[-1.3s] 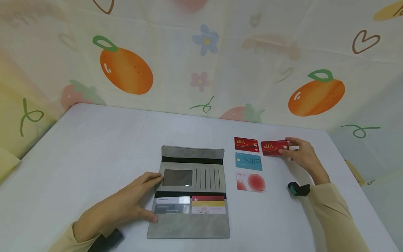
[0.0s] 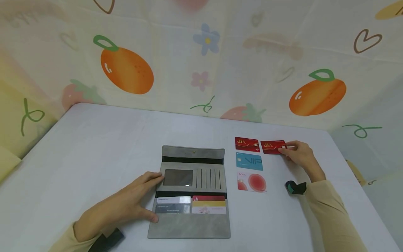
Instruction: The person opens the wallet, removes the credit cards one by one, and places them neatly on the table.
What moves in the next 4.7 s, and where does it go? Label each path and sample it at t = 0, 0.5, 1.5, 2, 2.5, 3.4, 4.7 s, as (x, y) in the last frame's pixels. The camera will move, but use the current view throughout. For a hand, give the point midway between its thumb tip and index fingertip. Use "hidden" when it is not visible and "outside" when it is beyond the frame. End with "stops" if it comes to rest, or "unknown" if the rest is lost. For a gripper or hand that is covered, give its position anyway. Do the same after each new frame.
right hand: (279, 147) (280, 149) (279, 148) (280, 149) (277, 148) (259, 154) (231, 173)

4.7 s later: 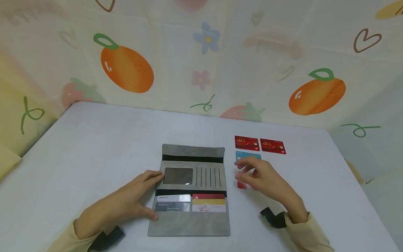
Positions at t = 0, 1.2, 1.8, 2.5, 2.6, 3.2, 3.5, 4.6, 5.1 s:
right hand: (231, 171) (211, 196) (211, 194) (211, 195) (211, 195) (211, 191) (212, 189) (213, 182) (211, 188)

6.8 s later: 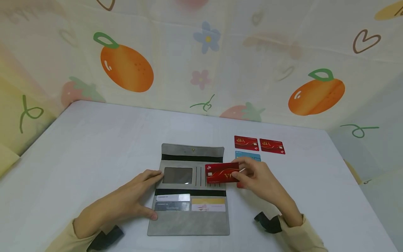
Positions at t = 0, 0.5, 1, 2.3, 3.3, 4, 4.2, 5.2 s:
red VIP card: (222, 173) (232, 168) (246, 162) (276, 156) (294, 153) (303, 151) stops
right hand: (228, 169) (238, 164) (250, 158) (279, 149) (298, 147) (307, 145) stops

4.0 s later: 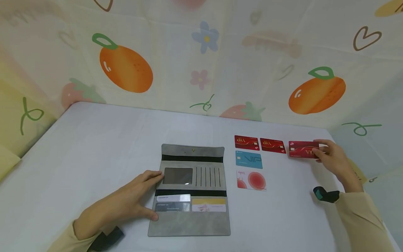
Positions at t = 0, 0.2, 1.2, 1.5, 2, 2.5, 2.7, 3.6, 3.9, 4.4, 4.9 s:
right hand: (308, 144) (307, 144) (306, 146) (305, 146) (304, 146) (300, 146) (295, 147) (281, 148) (272, 150) (258, 158) (248, 166)

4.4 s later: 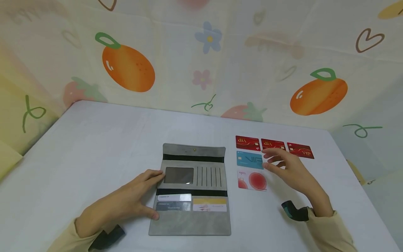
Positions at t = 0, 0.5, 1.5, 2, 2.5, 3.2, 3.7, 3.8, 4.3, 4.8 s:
right hand: (259, 158) (249, 166) (221, 190) (215, 199) (214, 203) (213, 202) (213, 199) (213, 199) (214, 195) (212, 192)

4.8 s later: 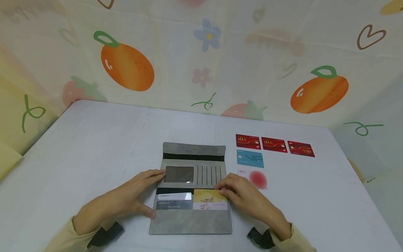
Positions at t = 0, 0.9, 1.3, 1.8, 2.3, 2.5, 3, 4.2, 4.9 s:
gold card: (210, 196) (210, 196) (211, 193) (210, 192) (218, 185) (223, 180) (238, 172) (269, 161) (279, 160)
right hand: (212, 191) (210, 193) (212, 189) (211, 188) (220, 180) (227, 176) (242, 166) (272, 154) (282, 153)

